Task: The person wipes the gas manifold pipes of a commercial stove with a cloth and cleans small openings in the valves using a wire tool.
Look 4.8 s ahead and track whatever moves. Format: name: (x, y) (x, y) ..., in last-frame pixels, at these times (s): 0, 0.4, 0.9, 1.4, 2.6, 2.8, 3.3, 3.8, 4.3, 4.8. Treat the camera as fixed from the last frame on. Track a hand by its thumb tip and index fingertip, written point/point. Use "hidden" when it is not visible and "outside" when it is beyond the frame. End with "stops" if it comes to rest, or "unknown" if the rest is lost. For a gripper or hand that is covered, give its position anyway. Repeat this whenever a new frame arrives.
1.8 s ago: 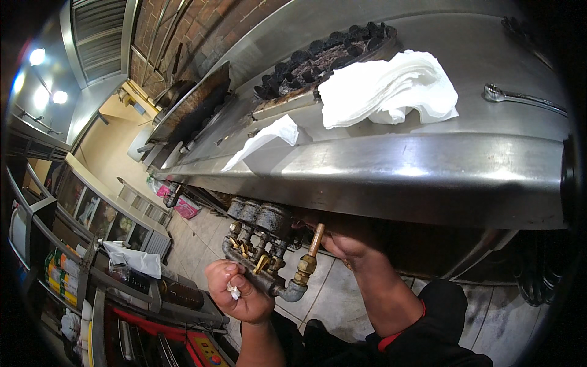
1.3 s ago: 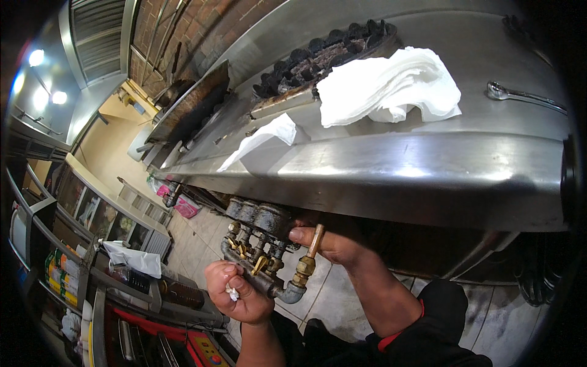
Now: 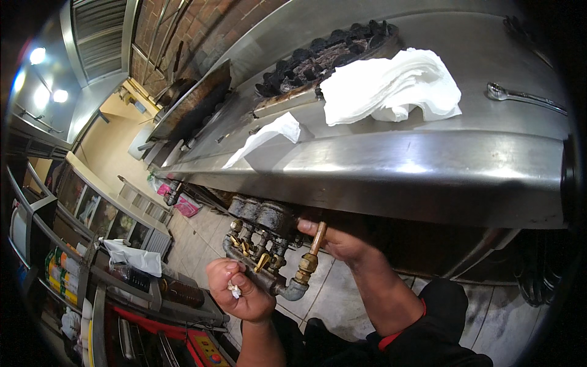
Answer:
small crumpled white paper wipe: (236, 291) (236, 290) (234, 291) (228, 265) (243, 274) (241, 276) (241, 280) (217, 284) (230, 281) (227, 282)
thin wire cleaning tool: hidden hidden (297, 227) hidden (248, 269) (250, 270) hidden hidden hidden hidden
left hand: (239, 274)/(235, 268) (237, 275)/(236, 268) (238, 274)/(233, 267) (213, 268)/(226, 256) (240, 273)/(248, 262) (238, 274)/(247, 266) (248, 274)/(247, 267) (226, 275)/(218, 266) (237, 274)/(233, 262) (235, 275)/(230, 260)
right hand: (299, 223)/(287, 220) (300, 224)/(288, 221) (312, 225)/(304, 211) (322, 234)/(317, 235) (254, 272)/(251, 268) (256, 272)/(253, 268) (344, 216)/(332, 219) (359, 200)/(337, 174) (341, 199)/(329, 184) (330, 206)/(332, 196)

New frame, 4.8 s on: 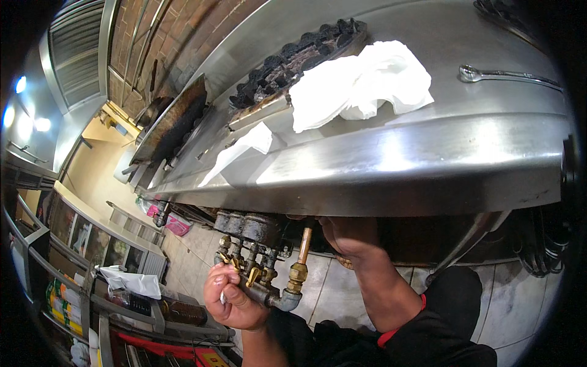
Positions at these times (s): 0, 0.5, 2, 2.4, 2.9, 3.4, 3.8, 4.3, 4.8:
right hand: (316, 210)/(317, 200) (313, 207)/(314, 200) (309, 212)/(310, 202) (308, 218)/(295, 208) (297, 234)/(285, 222) (294, 227)/(278, 222) (287, 226)/(269, 229) (292, 229)/(271, 230) (286, 231)/(270, 232)

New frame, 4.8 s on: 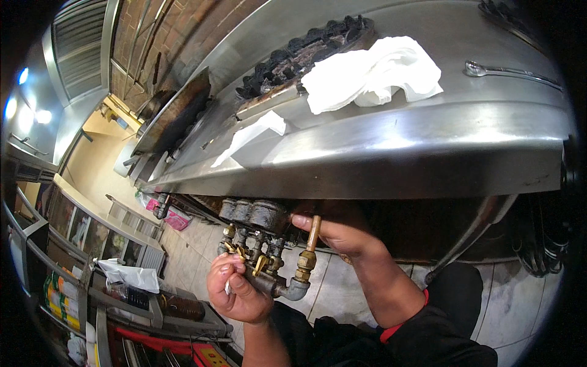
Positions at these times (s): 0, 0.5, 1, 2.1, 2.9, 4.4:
small crumpled white paper wipe: (227, 288) (227, 287) (244, 270) (257, 275) (270, 278) (234, 287)
thin wire cleaning tool: hidden (292, 223) hidden (263, 266) (290, 274) hidden
left hand: (234, 278)/(228, 267) (236, 277)/(228, 266) (233, 266)/(237, 251) (247, 270)/(248, 265) (275, 277)/(273, 275) (241, 289)/(230, 275)
right hand: (291, 221)/(274, 223) (309, 217)/(296, 212) (303, 221)/(301, 210) (275, 271)/(269, 264) (297, 280)/(299, 275) (321, 199)/(309, 194)

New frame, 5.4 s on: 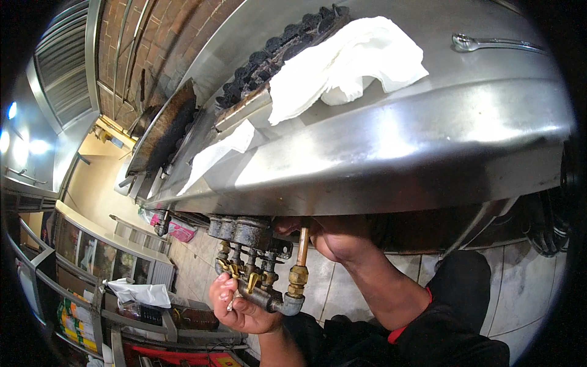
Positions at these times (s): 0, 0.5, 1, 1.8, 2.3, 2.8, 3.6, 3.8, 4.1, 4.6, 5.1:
small crumpled white paper wipe: (231, 304) (232, 302) (232, 302) (231, 303) (231, 303) (232, 303) (239, 299) (242, 299) (241, 300) (234, 302) (232, 301)
left hand: (238, 304)/(228, 291) (240, 303)/(227, 290) (238, 303)/(227, 291) (239, 304)/(226, 290) (239, 304)/(227, 291) (238, 303)/(228, 291) (246, 296)/(238, 290) (249, 290)/(239, 287) (248, 291)/(238, 288) (244, 301)/(233, 291) (240, 301)/(230, 290)
right hand: (313, 199)/(290, 198) (316, 201)/(294, 201) (317, 203)/(293, 195) (324, 196)/(303, 192) (308, 209)/(299, 202) (283, 233)/(275, 229) (293, 228)/(283, 231) (301, 225)/(289, 226) (300, 222)/(290, 225) (288, 231)/(280, 241) (290, 229)/(283, 219)

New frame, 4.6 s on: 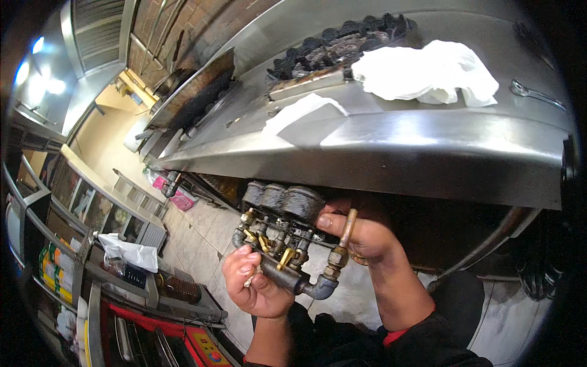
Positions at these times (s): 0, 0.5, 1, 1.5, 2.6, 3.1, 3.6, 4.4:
small crumpled white paper wipe: (250, 278) (249, 276) (222, 283) (275, 249) (257, 262) (259, 266) (261, 272) (225, 287)
thin wire cleaning tool: hidden (321, 212) hidden hidden (281, 252) (272, 257) hidden hidden
left hand: (263, 278)/(250, 266) (259, 278)/(247, 265) (214, 299)/(209, 272) (272, 258)/(274, 239) (256, 261)/(263, 254) (263, 263)/(263, 259) (268, 265)/(262, 265) (232, 293)/(206, 275)
right hand: (321, 214)/(307, 224) (326, 212)/(317, 202) (353, 181)/(349, 173) (289, 252)/(287, 248) (291, 249)/(292, 249) (280, 249)/(280, 250) (323, 228)/(320, 227) (392, 184)/(351, 169)

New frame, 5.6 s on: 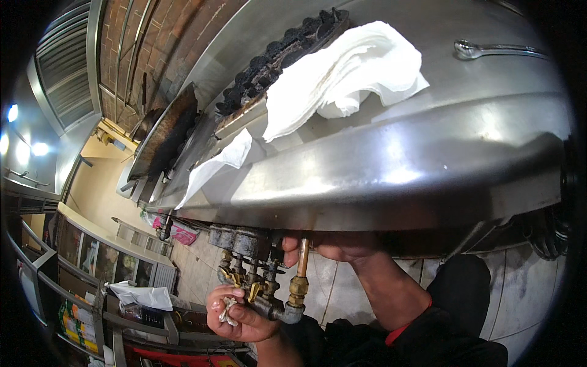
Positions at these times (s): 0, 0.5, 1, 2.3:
small crumpled white paper wipe: (228, 311) (228, 311) (228, 311) (255, 301)
left hand: (234, 310)/(214, 299) (234, 310)/(214, 298) (233, 310)/(215, 298) (259, 286)/(240, 288)
right hand: (338, 209)/(296, 218) (313, 219)/(317, 204) (334, 211)/(327, 213) (331, 216)/(323, 214)

